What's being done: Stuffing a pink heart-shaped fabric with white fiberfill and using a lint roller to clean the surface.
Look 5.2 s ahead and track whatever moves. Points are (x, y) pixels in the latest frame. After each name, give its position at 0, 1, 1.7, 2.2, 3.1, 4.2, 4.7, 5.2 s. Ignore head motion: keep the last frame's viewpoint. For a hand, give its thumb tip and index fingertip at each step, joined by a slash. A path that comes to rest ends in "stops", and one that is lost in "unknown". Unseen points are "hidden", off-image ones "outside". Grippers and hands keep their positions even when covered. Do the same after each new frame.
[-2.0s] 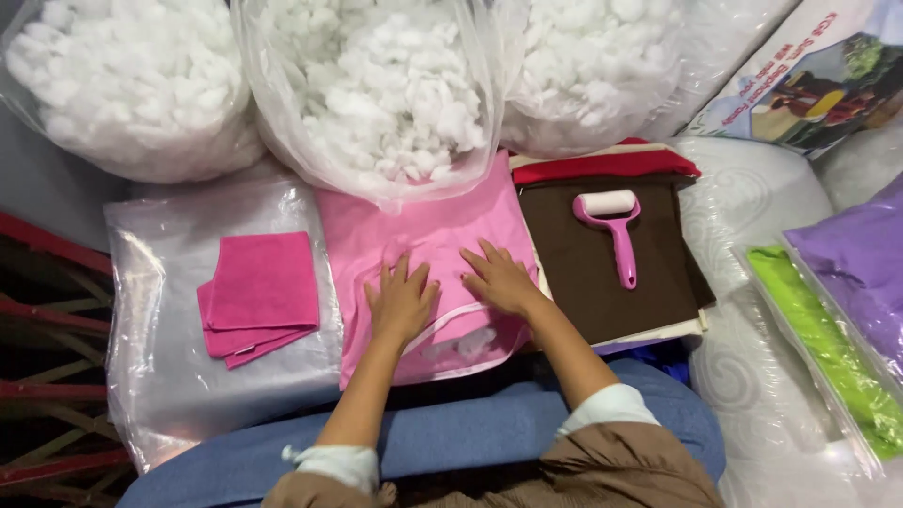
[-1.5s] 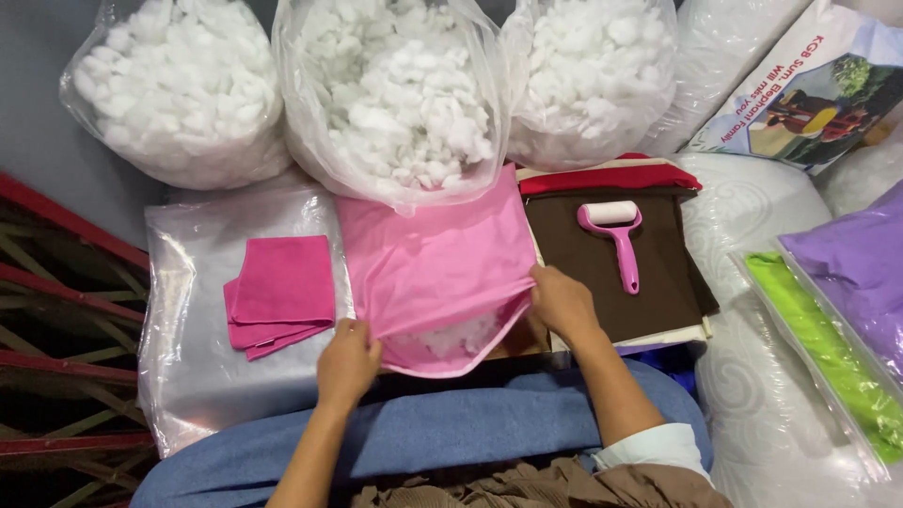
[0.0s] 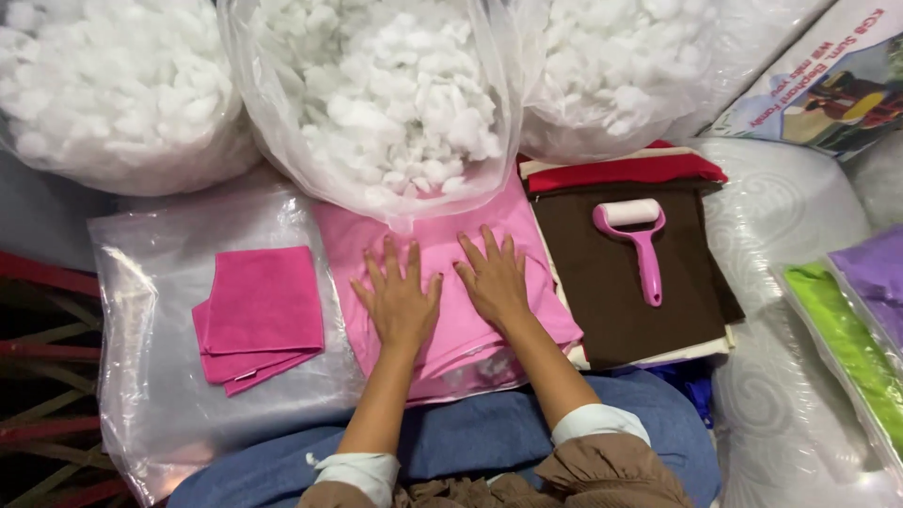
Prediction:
light pink cushion cover: (440, 285) (441, 288) (446, 254) (451, 265) (452, 302) (455, 301) (449, 288) (449, 288)
left hand: (437, 276)/(414, 245) (436, 396)/(410, 365) (326, 308)/(330, 275) (352, 295)/(350, 280) (210, 245)/(259, 218) (404, 349)/(399, 340) (441, 295)/(423, 294) (420, 241)/(393, 226)
right hand: (458, 263)/(461, 236) (538, 368)/(536, 319) (581, 263)/(566, 246) (593, 263)/(573, 273) (709, 185)/(658, 146) (503, 323)/(504, 299) (462, 277)/(467, 253) (470, 216)/(484, 201)

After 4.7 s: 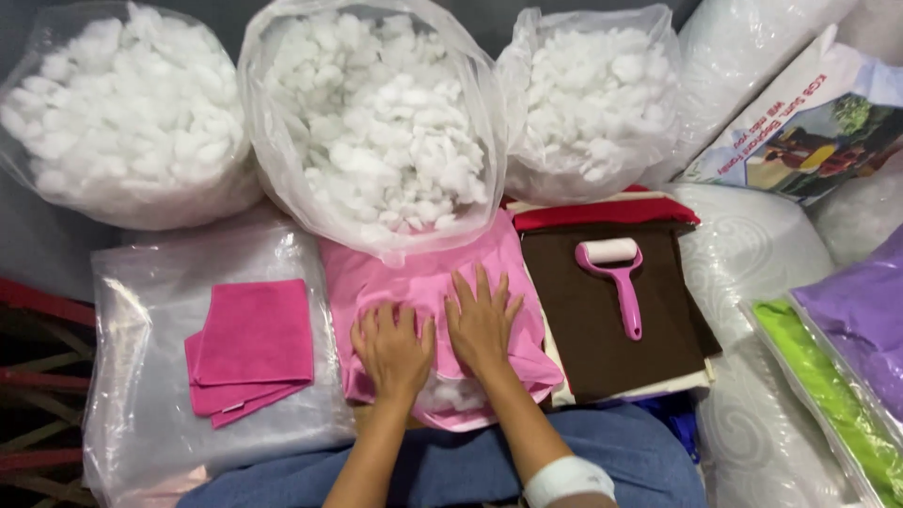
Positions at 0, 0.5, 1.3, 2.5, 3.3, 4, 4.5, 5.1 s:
handful of white fiberfill: hidden hidden hidden hidden (440, 162) (449, 330) hidden hidden
handful of white fiberfill: hidden hidden hidden hidden hidden hidden (415, 145) (442, 153)
left hand: (430, 317)/(412, 316) (411, 266)/(384, 251) (423, 346)/(403, 340) (389, 317)/(396, 290) (434, 173)/(433, 181) (430, 344)/(436, 322) (396, 170)/(409, 138) (412, 162)/(411, 166)
right hand: (450, 300)/(455, 277) (459, 242)/(473, 228) (496, 358)/(490, 325) (502, 293)/(482, 264) (445, 176)/(442, 172) (458, 337)/(448, 315) (420, 190)/(421, 133) (440, 164)/(441, 155)

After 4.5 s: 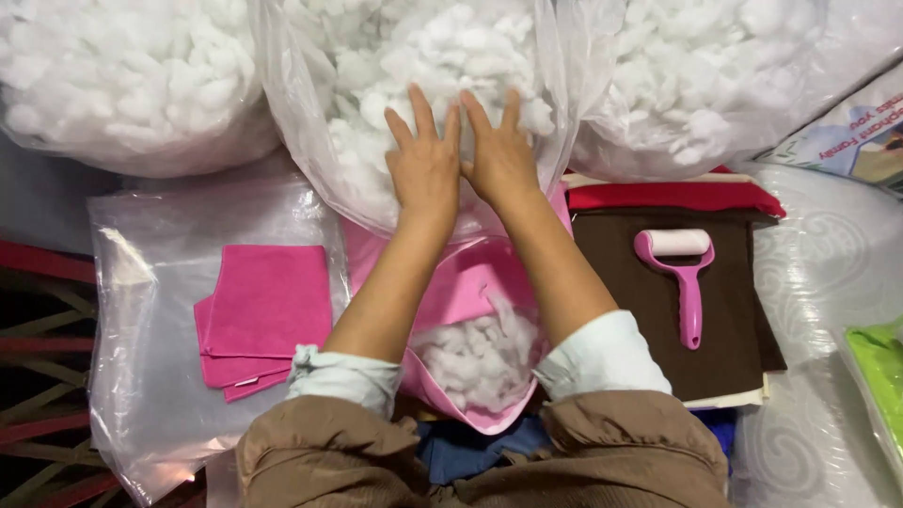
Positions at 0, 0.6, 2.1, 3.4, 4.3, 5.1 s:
handful of white fiberfill: (459, 110) (502, 135) (485, 316) (492, 327) hidden hidden
handful of white fiberfill: hidden hidden hidden hidden (447, 167) (487, 321)
left hand: (432, 139)/(451, 101) (461, 142)/(461, 147) (465, 350)/(459, 292) (442, 314)/(455, 299) (427, 187)/(429, 180) (450, 362)/(455, 320)
right hand: (459, 164)/(467, 94) (498, 148)/(501, 138) (509, 304)/(508, 307) (534, 307)/(534, 274) (465, 180)/(458, 165) (526, 325)/(539, 298)

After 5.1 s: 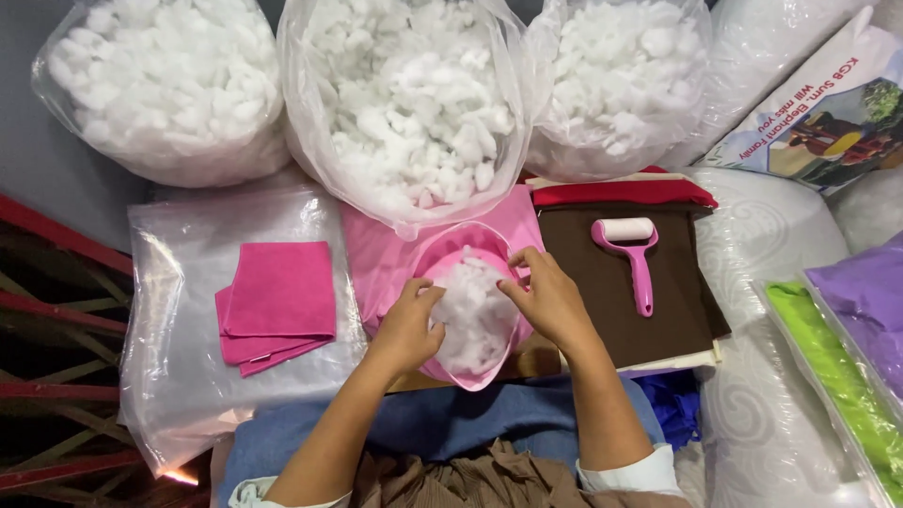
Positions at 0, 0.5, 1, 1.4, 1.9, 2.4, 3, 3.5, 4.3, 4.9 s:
left hand: (439, 326)/(442, 293) (443, 292)/(442, 283) (453, 309)/(454, 276) (456, 328)/(452, 269) (395, 284)/(386, 271) (395, 328)/(392, 320) (450, 316)/(450, 298) (463, 327)/(451, 325) (461, 333)/(458, 292) (437, 174)/(440, 174)
right hand: (500, 286)/(510, 266) (514, 281)/(502, 272) (500, 306)/(492, 293) (471, 308)/(469, 267) (533, 292)/(523, 258) (537, 302)/(535, 294) (516, 308)/(509, 293) (503, 308)/(500, 301) (460, 321)/(457, 278) (454, 190)/(451, 177)

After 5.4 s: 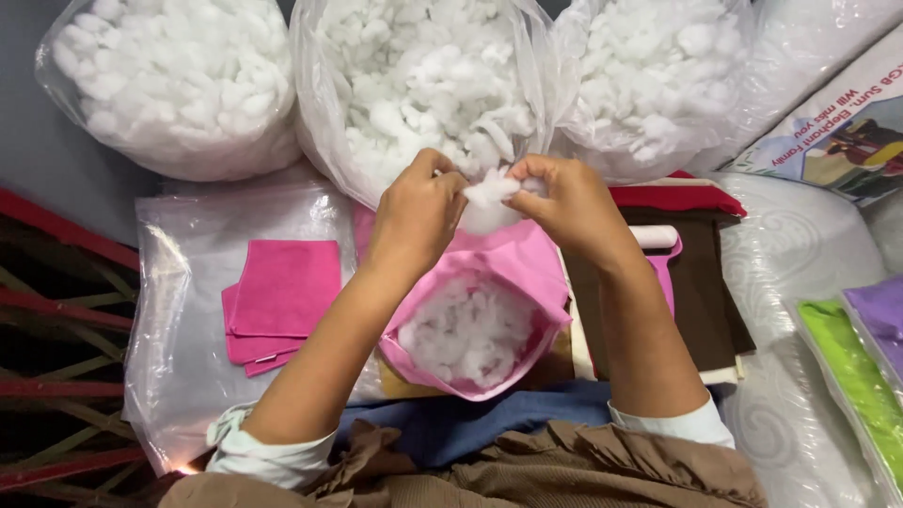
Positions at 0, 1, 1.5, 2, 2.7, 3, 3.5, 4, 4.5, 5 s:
light pink cushion cover: (468, 285) (468, 285) (468, 285) (468, 285) (468, 285) (468, 285) (466, 283) (472, 261) (460, 275) (468, 271)
handful of white fiberfill: (490, 195) (486, 317) (469, 319) (473, 323) hidden hidden hidden hidden hidden hidden
left hand: (456, 199)/(460, 198) (448, 329)/(453, 327) (462, 363)/(458, 341) (438, 363)/(443, 336) (476, 345)/(471, 305) (473, 338)/(465, 316) (405, 327)/(401, 312) (346, 286)/(357, 274) (492, 330)/(496, 324) (408, 360)/(399, 333)
right hand: (514, 198)/(506, 184) (514, 340)/(515, 335) (486, 329)/(481, 316) (511, 338)/(499, 318) (472, 332)/(469, 291) (479, 334)/(473, 290) (557, 319)/(560, 313) (625, 255)/(623, 251) (563, 287)/(565, 264) (608, 253)/(611, 235)

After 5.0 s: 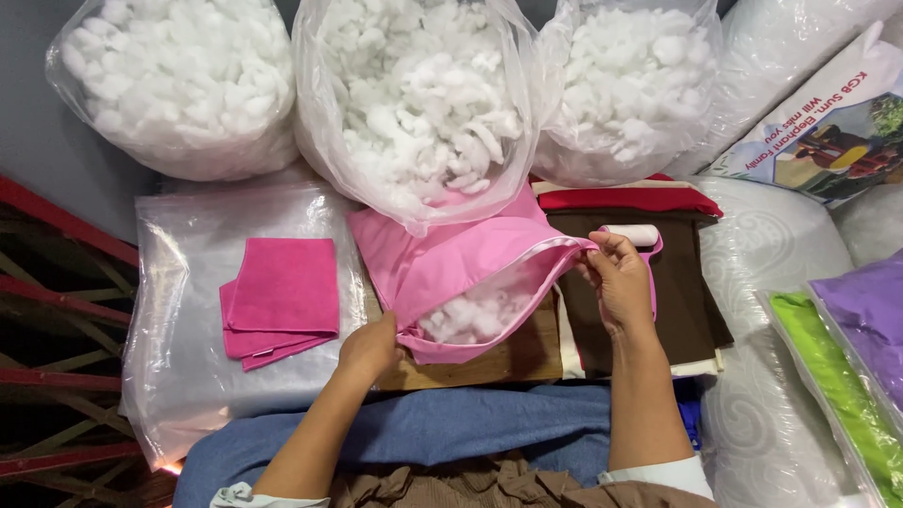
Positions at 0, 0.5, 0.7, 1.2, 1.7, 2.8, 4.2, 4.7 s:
light pink cushion cover: (459, 271) (476, 257) (470, 260) (472, 270) (479, 265) (447, 278) (480, 279) (459, 283)
left hand: (400, 358)/(391, 331) (397, 315)/(400, 302) (425, 315)/(432, 293) (445, 330)/(452, 305) (439, 334)/(452, 308) (472, 340)/(484, 327) (482, 364)/(476, 329) (402, 332)/(398, 331)
right hand: (590, 251)/(593, 235) (623, 241)/(641, 222) (586, 253)/(606, 217) (459, 320)/(461, 317) (470, 325)/(477, 326) (479, 352)/(484, 334) (483, 361)/(483, 361) (536, 344)/(537, 342)

